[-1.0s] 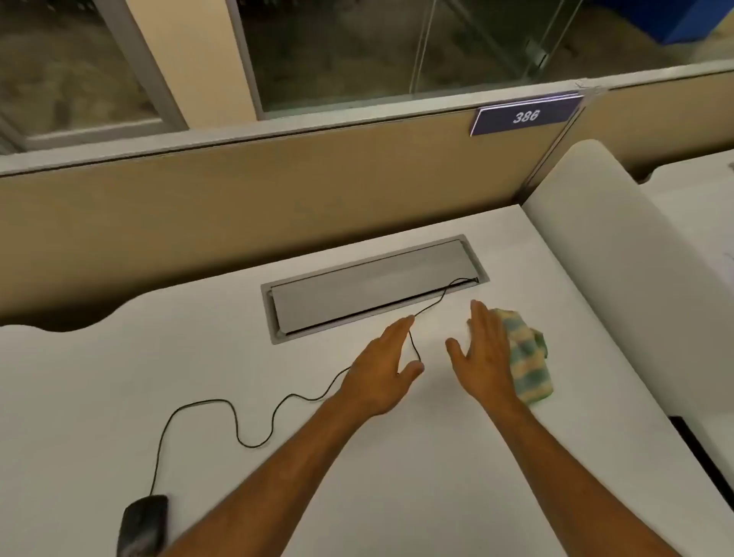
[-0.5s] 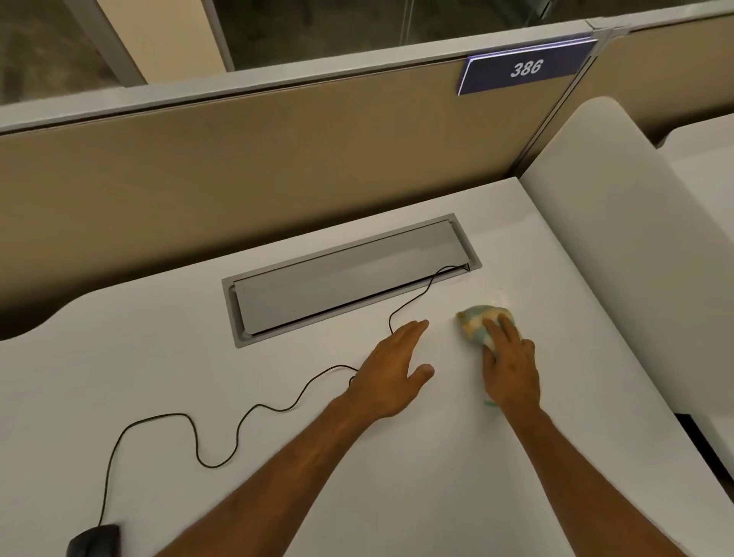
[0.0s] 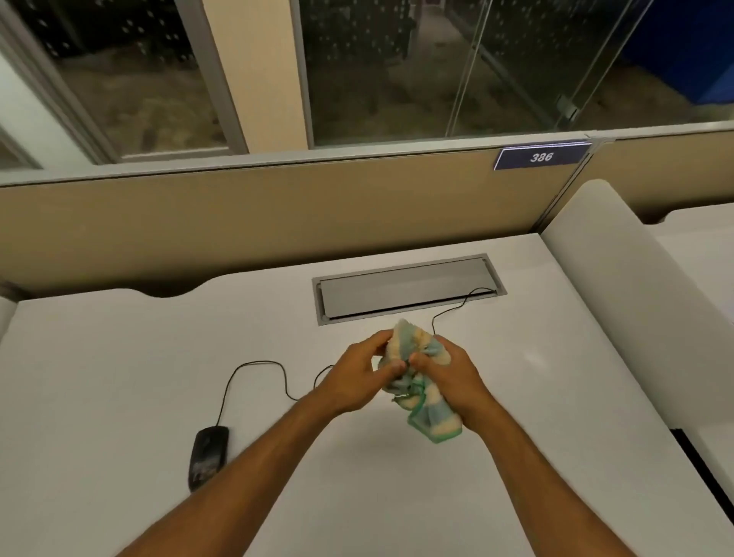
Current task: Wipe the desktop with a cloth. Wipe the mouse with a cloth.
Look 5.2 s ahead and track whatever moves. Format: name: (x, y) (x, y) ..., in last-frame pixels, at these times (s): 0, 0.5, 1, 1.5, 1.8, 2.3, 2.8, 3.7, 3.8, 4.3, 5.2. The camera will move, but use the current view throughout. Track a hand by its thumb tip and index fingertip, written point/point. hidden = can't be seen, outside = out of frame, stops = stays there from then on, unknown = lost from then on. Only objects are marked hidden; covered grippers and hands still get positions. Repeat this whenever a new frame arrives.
green and yellow striped cloth: (420, 381) (242, 509) (255, 460) (248, 517) (223, 485) (227, 493) (221, 493) (241, 511) (244, 532) outside (154, 495)
left hand: (408, 360)/(406, 333) (219, 487)/(214, 432) (207, 505)/(195, 433) (211, 503)/(198, 434) (212, 502)/(197, 435) (211, 503)/(197, 435) (210, 502)/(191, 433) (211, 502)/(191, 432) (209, 503)/(191, 432) (129, 544)/(149, 522) (174, 509)/(198, 473)
right hand: (411, 358)/(413, 352) (249, 466)/(229, 449) (243, 449)/(221, 423) (236, 502)/(218, 477) (211, 478)/(198, 450) (212, 468)/(207, 451) (214, 461)/(208, 445) (240, 508)/(223, 466) (239, 532)/(220, 487) (126, 531)/(137, 500) (202, 491)/(220, 426)

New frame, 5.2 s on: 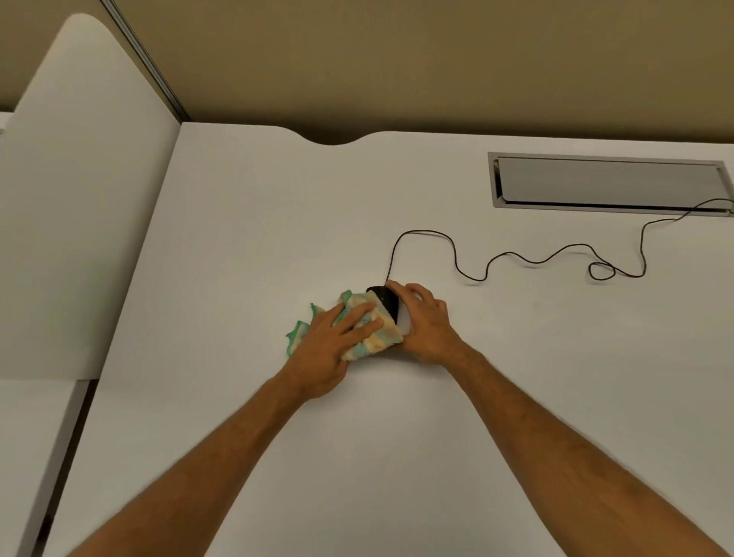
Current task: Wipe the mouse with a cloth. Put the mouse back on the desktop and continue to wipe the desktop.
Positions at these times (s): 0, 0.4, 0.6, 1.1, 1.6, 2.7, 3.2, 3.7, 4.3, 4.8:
green and yellow striped cloth: (346, 327) (336, 316) (341, 320) (352, 303) (353, 310) (353, 344) (342, 355) (353, 328) (516, 330) outside
left hand: (350, 348)/(375, 321) (352, 309)/(354, 277) (363, 315)/(365, 288) (355, 286)/(350, 273) (352, 290)/(348, 281) (351, 345)/(368, 311) (341, 342)/(348, 317) (351, 300)/(351, 274) (559, 257)/(508, 189) outside
right hand: (376, 339)/(391, 284) (377, 344)/(393, 284) (377, 342)/(393, 283) (376, 342)/(393, 281) (376, 343)/(394, 281) (374, 342)/(396, 279) (375, 343)/(398, 277) (399, 292)/(422, 222) (497, 357)/(530, 184) outside

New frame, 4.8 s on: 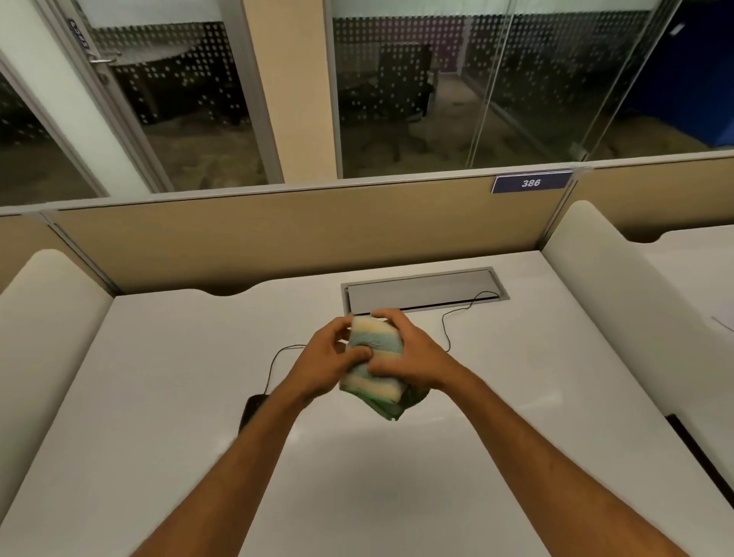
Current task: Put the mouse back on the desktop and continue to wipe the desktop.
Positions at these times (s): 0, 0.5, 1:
green and yellow striped cloth: (377, 365) (474, 319) (523, 318)
left hand: (373, 347)/(367, 323) (454, 307)/(445, 285) (454, 300)/(449, 282)
right hand: (366, 364)/(370, 316) (484, 311)/(481, 291) (526, 322)/(542, 309)

